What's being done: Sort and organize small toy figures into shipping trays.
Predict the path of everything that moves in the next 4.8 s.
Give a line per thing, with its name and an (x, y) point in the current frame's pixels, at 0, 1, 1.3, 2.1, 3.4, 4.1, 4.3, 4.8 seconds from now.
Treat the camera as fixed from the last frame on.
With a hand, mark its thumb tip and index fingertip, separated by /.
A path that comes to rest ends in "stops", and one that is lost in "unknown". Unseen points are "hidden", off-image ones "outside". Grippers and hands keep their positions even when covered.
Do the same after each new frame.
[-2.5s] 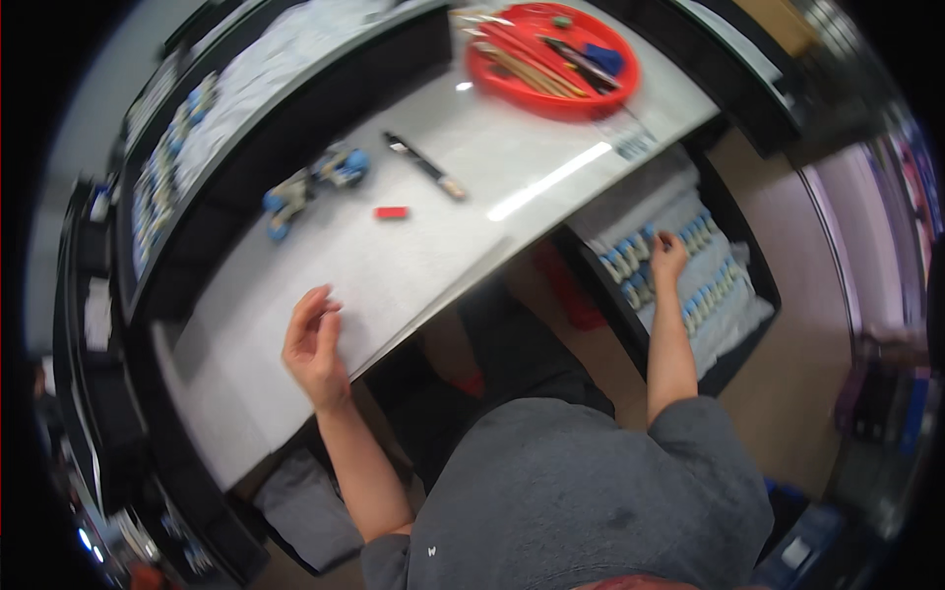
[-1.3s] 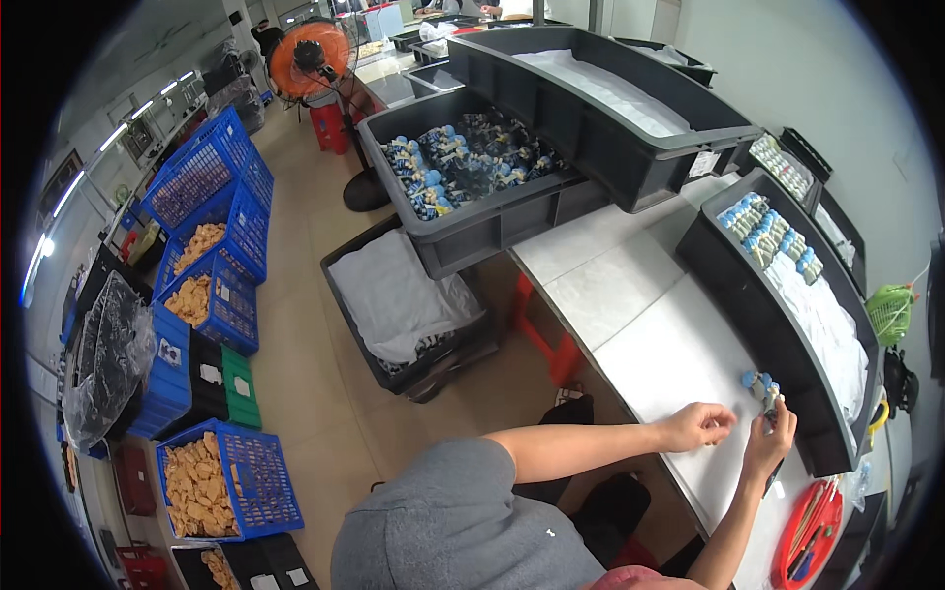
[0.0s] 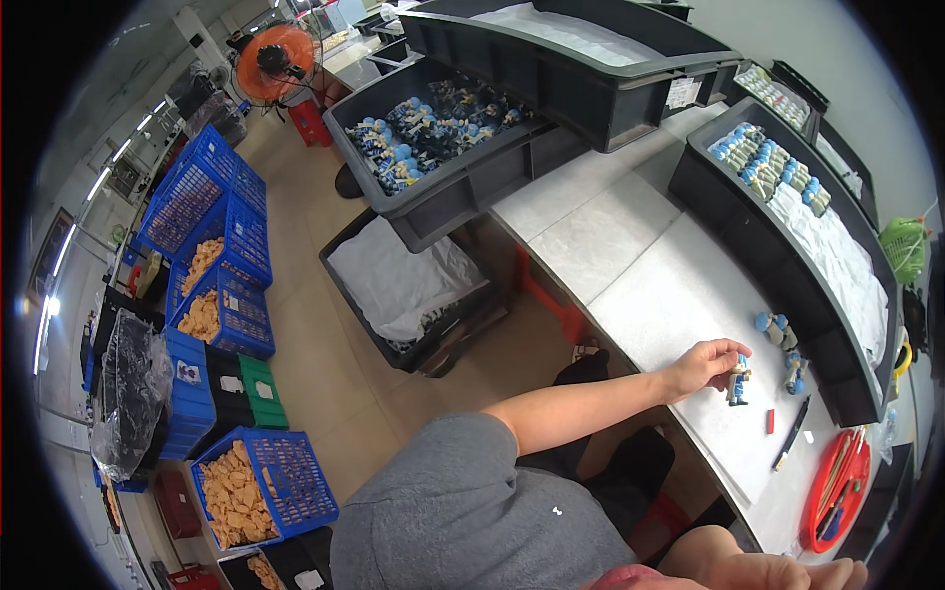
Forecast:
blue-haired toy figure: (738, 379) (739, 380) (739, 381) (731, 383) (766, 442) outside outside hidden

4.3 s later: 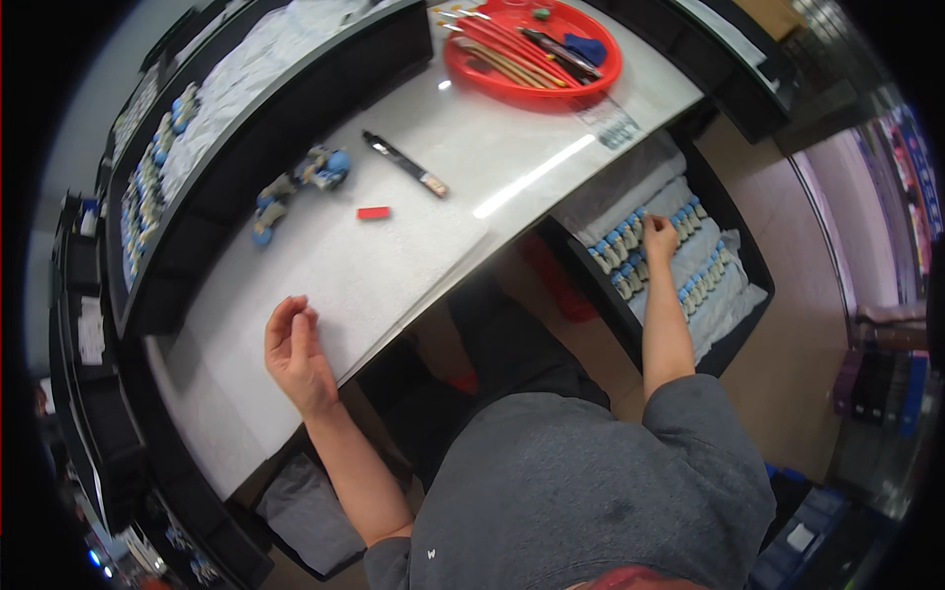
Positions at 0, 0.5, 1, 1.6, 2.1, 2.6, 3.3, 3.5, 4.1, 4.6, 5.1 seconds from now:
blue-haired toy figure: (314, 167) (314, 167) (327, 177) (321, 301) (320, 298) (311, 302) (668, 155) (673, 208) hidden hidden hidden
blue-haired toy figure: (334, 164) (334, 164) (334, 164) (334, 164) (334, 164) (334, 164) (334, 164) (334, 164) (334, 164) (345, 139) (316, 297)
left hand: (299, 320)/(290, 300) (313, 311)/(305, 293) (318, 304)/(312, 286) (290, 304)/(292, 278) (307, 299)/(302, 275) (296, 313)/(280, 284) (293, 319)/(285, 295) (295, 318)/(287, 296) (311, 307)/(305, 290) (315, 300)/(312, 282) (292, 301)/(299, 274)
right hand: (648, 217)/(651, 218) (416, 190)/(402, 167) (344, 187)/(328, 174) (339, 288)/(324, 273) (343, 313)/(325, 270) (335, 320)/(320, 267) (672, 161)/(677, 154) (674, 208)/(680, 204) (682, 174)/(701, 169) (344, 149)/(340, 115) (328, 313)/(296, 283)

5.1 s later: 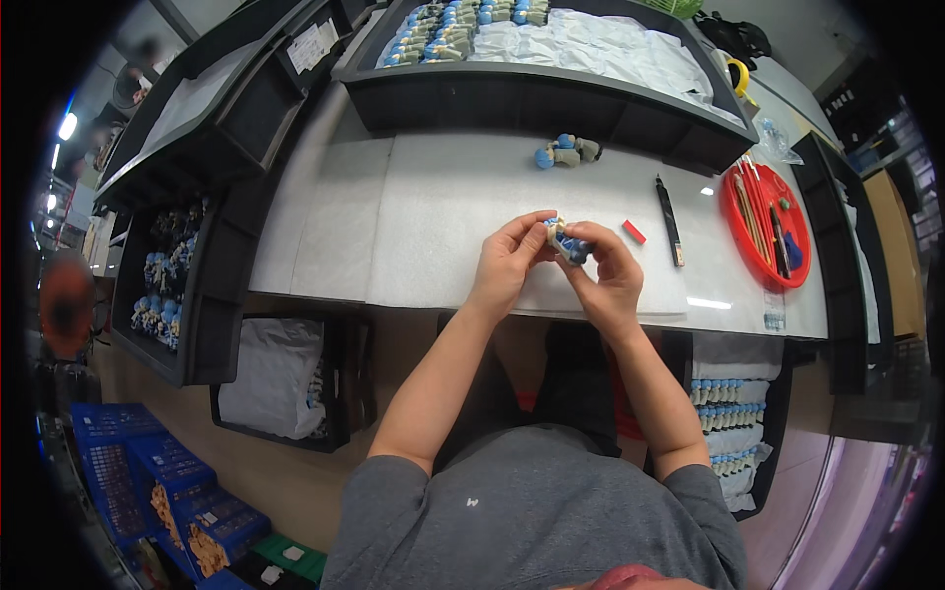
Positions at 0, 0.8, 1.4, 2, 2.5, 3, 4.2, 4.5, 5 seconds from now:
blue-haired toy figure: (565, 242) (561, 249) (558, 241) (645, 253) (750, 395) (737, 393) hidden hidden hidden
blue-haired toy figure: (557, 156) (557, 156) (557, 156) (557, 156) (557, 156) (557, 156) (556, 232) stops
left hand: (541, 226)/(556, 213) (540, 230)/(548, 214) (539, 230)/(545, 206) (521, 238)/(528, 210) (517, 232)/(527, 213) (526, 235)/(533, 218) (533, 221)/(546, 210) (532, 224)/(549, 209) (545, 235)/(551, 211)
right hand: (562, 260)/(577, 221) (588, 253)/(570, 232) (552, 281)/(580, 225) (657, 265)/(661, 245) (749, 399)/(753, 400) (739, 390)/(745, 395) (561, 254)/(574, 221) (589, 252)/(576, 233) (575, 270)/(594, 226)

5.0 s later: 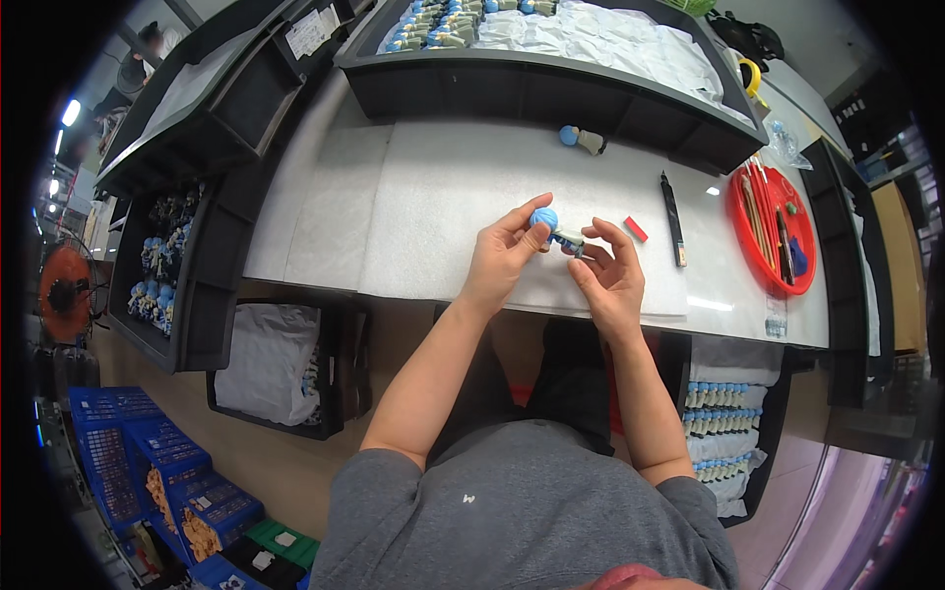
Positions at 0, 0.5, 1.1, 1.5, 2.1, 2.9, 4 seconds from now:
blue-haired toy figure: (557, 232) (557, 234) (744, 273) (759, 402) (751, 402) hidden hidden
blue-haired toy figure: (582, 140) (582, 140) (582, 140) (582, 140) (582, 140) (586, 154) (560, 234)
left hand: (543, 228)/(551, 203) (538, 230)/(547, 199) (526, 235)/(534, 206) (522, 234)/(530, 210) (541, 238)/(547, 219) (558, 234)/(568, 217) (541, 227)/(548, 204)
right hand: (573, 265)/(595, 221) (561, 272)/(585, 222) (748, 287)/(755, 271) (755, 405)/(761, 406) (763, 392)/(772, 397) (587, 165)/(595, 152) (562, 268)/(597, 216)

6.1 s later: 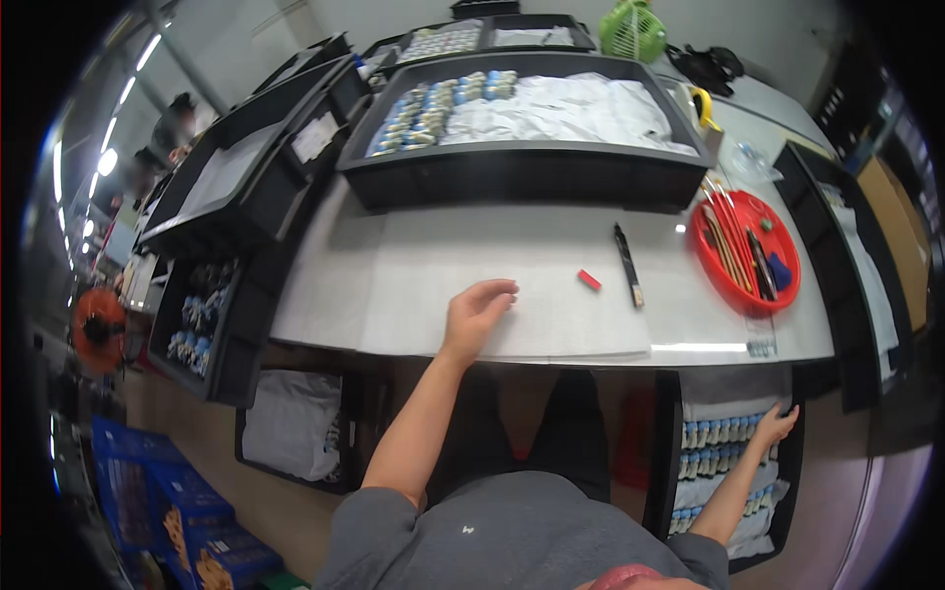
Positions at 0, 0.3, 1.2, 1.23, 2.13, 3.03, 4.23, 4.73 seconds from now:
bunch of blue-haired toy figures: (501, 84) (501, 84) (501, 84) (498, 83) (509, 82) (510, 276) (519, 268) (519, 268)
bunch of blue-haired toy figures: (470, 88) (470, 88) (470, 88) (470, 88) (477, 83) (458, 102) (465, 271) (458, 257)
left hand: (507, 298)/(513, 286) (510, 294)/(517, 283) (515, 315)/(526, 305) (509, 308)/(520, 298) (471, 114)/(483, 81) (451, 107)/(466, 84) (445, 307)/(469, 262) (394, 147)/(395, 122)
right hand: (777, 401)/(794, 400) (751, 333)/(771, 316) (504, 91)/(502, 62) (502, 95)/(499, 65) (505, 96)/(502, 68) (493, 307)/(490, 261) (527, 179)/(524, 144) (438, 143)/(423, 115)

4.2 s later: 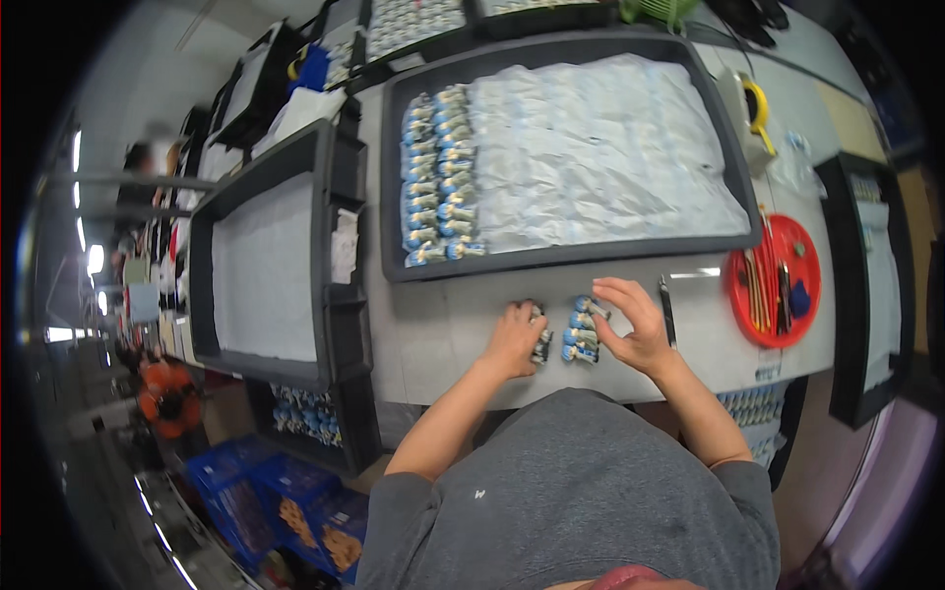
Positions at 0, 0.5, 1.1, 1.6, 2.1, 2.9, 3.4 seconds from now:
bunch of blue-haired toy figures: (456, 173) (456, 173) (462, 174) (497, 160) (601, 306) (579, 309) (582, 302)
bunch of blue-haired toy figures: (461, 232) (461, 232) (478, 235) (481, 228) (478, 228) (481, 224) (474, 218)
left hand: (527, 367)/(540, 325) (448, 253)/(437, 219) (465, 255)/(465, 203) (466, 251)/(471, 200) (463, 253)/(471, 202) (469, 253)/(466, 220) (456, 237)/(453, 201)
right hand: (600, 316)/(598, 289) (481, 201)/(453, 169) (475, 200)/(443, 176) (510, 182)/(474, 144) (608, 335)/(593, 292) (583, 325)/(567, 282) (521, 213)/(490, 209)

